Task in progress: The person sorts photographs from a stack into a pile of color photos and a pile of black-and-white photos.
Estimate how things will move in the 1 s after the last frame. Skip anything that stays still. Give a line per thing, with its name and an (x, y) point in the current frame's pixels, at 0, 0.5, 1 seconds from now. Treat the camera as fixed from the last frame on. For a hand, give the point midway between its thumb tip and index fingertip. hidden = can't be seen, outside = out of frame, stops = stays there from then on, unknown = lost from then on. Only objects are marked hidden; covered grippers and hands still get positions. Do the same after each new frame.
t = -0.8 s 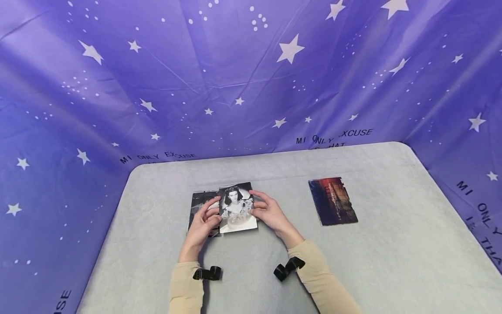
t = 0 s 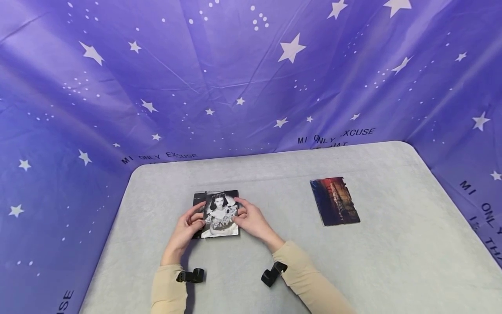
black-and-white portrait photo of a woman: (220, 214) (210, 215) (206, 216)
left hand: (207, 214) (198, 215) (193, 217)
right hand: (237, 210) (226, 211) (223, 213)

